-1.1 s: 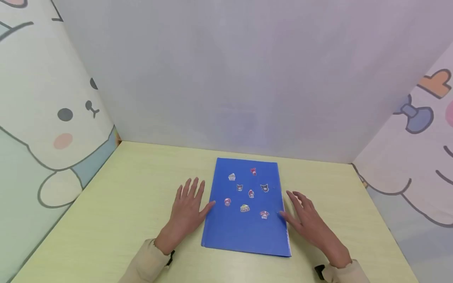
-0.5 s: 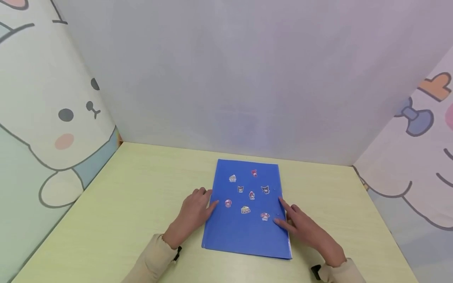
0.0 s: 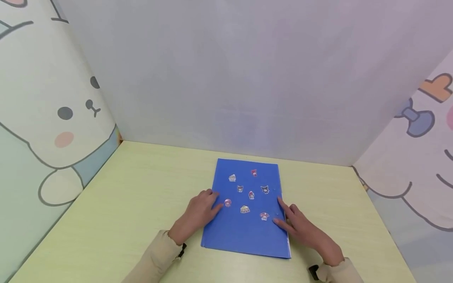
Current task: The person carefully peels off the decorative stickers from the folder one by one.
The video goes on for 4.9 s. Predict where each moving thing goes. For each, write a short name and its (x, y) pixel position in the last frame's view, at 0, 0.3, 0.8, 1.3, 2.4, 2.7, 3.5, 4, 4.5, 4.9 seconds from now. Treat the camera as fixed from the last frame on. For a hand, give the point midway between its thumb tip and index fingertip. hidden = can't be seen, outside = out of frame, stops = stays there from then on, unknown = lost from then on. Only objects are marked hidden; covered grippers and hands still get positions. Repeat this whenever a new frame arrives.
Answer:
round pink character sticker: (227, 203) (227, 203) (227, 203) (228, 203) hidden hidden (202, 196) (199, 197) (196, 197) hidden
left hand: (220, 204) (224, 205) (227, 205) (227, 206) (222, 200) (219, 201) (202, 199) (196, 200) stops

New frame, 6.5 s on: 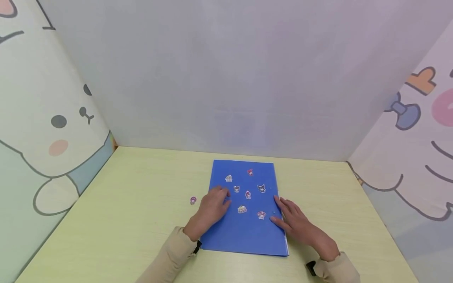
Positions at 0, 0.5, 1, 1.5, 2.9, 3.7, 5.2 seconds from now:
cream cake-shaped sticker: (242, 209) (242, 209) (242, 209) (243, 209) (243, 210) (243, 210) (226, 197)
left hand: (229, 203) (237, 207) (242, 212) (243, 211) (243, 211) (242, 211) (224, 198)

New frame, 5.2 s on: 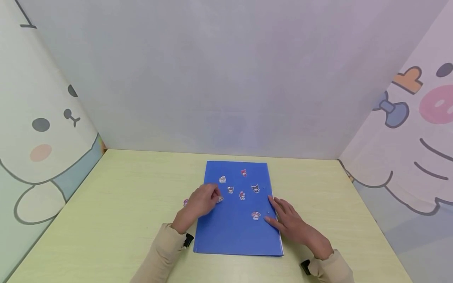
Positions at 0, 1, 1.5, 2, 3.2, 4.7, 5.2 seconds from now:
cream cake-shaped sticker: (219, 199) (199, 192) (194, 193) (192, 194) hidden (191, 194) (191, 194)
left hand: (218, 200) (195, 192) (191, 194) (189, 194) (206, 193) (243, 214) (251, 217)

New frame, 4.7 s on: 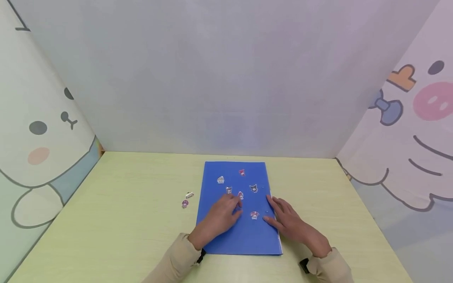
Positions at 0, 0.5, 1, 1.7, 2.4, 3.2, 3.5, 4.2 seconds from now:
pink floppy-eared bunny sticker: (254, 215) (254, 215) (254, 215) (254, 217) (255, 217) (250, 213) (244, 209) (227, 204)
left hand: (241, 214) (250, 217) (256, 218) (256, 220) (257, 219) (252, 214) (246, 210) (229, 204)

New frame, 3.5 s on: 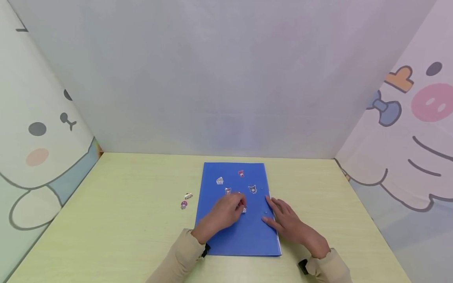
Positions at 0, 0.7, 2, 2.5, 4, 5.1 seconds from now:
pink floppy-eared bunny sticker: (243, 210) (226, 205) (199, 199) (192, 195) (178, 197) hidden
left hand: (245, 210) (228, 205) (200, 200) (191, 198) (175, 198) (196, 191)

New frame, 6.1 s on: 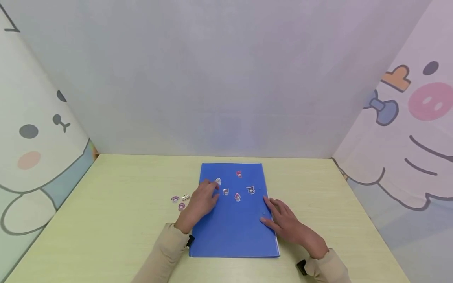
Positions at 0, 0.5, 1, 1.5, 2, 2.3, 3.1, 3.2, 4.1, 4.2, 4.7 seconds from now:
small pink and white sticker: (237, 197) (237, 197) (237, 197) (237, 197) (237, 197) (239, 200) (239, 199) (239, 199) (235, 198) (234, 198) (225, 198)
left hand: (217, 195) (226, 197) (234, 199) (238, 200) (239, 201) (240, 203) (241, 200) (241, 199) (237, 198) (235, 199) (226, 197)

